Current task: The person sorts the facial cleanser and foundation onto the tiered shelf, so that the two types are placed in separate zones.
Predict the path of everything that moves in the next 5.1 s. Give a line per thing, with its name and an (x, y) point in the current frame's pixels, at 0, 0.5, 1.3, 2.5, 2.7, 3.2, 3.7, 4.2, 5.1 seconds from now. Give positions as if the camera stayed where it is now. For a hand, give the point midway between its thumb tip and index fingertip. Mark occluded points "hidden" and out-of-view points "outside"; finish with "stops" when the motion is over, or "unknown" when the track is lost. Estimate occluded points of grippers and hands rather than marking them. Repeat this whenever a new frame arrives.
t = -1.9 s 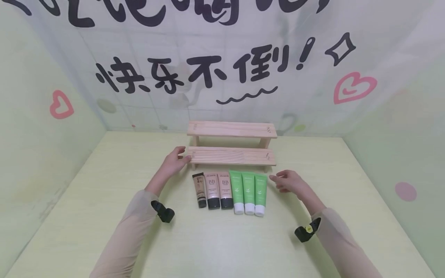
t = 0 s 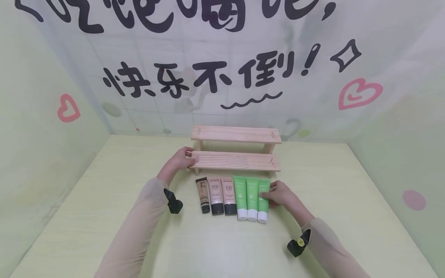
green cleanser tube with white cap: (264, 201) (264, 201) (265, 201) (250, 185) (248, 182) (245, 176) (239, 169) (234, 163) (225, 149)
right hand: (267, 193) (267, 193) (267, 194) (250, 176) (248, 173) (245, 169) (239, 162) (233, 156) (224, 142)

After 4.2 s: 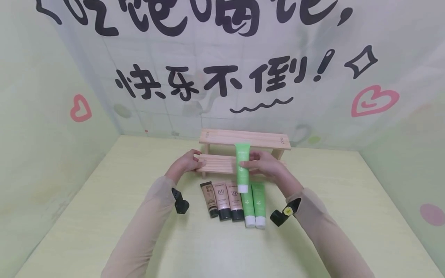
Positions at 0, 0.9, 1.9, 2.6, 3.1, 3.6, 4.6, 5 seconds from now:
green cleanser tube with white cap: (243, 168) (234, 153) (229, 140) (227, 132) (227, 125) (224, 121) (218, 121) (219, 121)
right hand: (242, 160) (233, 146) (228, 133) (228, 124) (228, 117) (225, 116) (218, 115) (218, 116)

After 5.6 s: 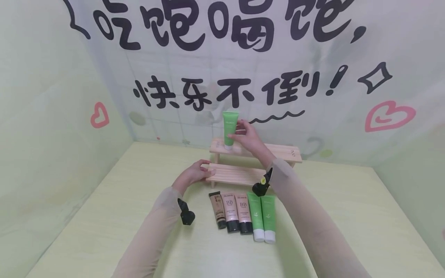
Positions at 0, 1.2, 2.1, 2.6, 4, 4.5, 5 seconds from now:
right hand: (232, 128) (248, 153) (262, 184) (268, 194) (273, 209) (269, 210) (269, 210)

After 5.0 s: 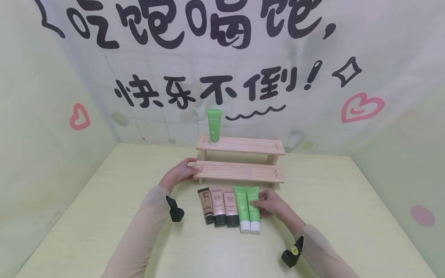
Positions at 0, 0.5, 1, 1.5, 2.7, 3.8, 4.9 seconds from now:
green cleanser tube with white cap: (254, 209) (254, 209) (255, 209) (256, 210) (255, 204) (254, 199) (252, 192)
right hand: (255, 202) (255, 203) (257, 202) (256, 202) (255, 196) (254, 189) (252, 183)

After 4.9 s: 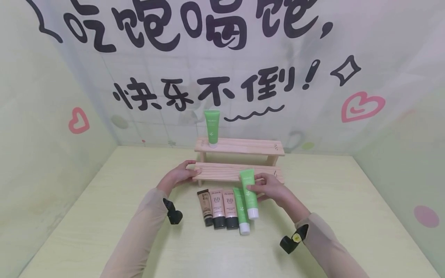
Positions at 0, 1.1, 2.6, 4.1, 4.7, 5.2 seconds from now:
green cleanser tube with white cap: (250, 194) (249, 185) (248, 172) (247, 153) (246, 145) (246, 139)
right hand: (251, 184) (250, 176) (249, 163) (249, 145) (249, 136) (250, 131)

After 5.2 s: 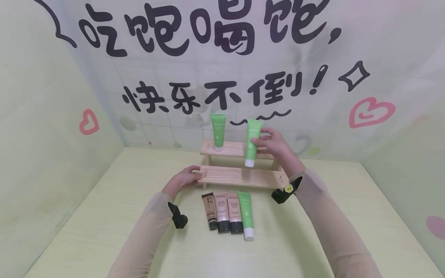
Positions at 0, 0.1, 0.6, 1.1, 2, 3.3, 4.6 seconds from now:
green cleanser tube with white cap: (252, 143) (252, 142) (253, 135) stops
right hand: (256, 135) (256, 133) (257, 128) (258, 126) (255, 126) (257, 133) (259, 162)

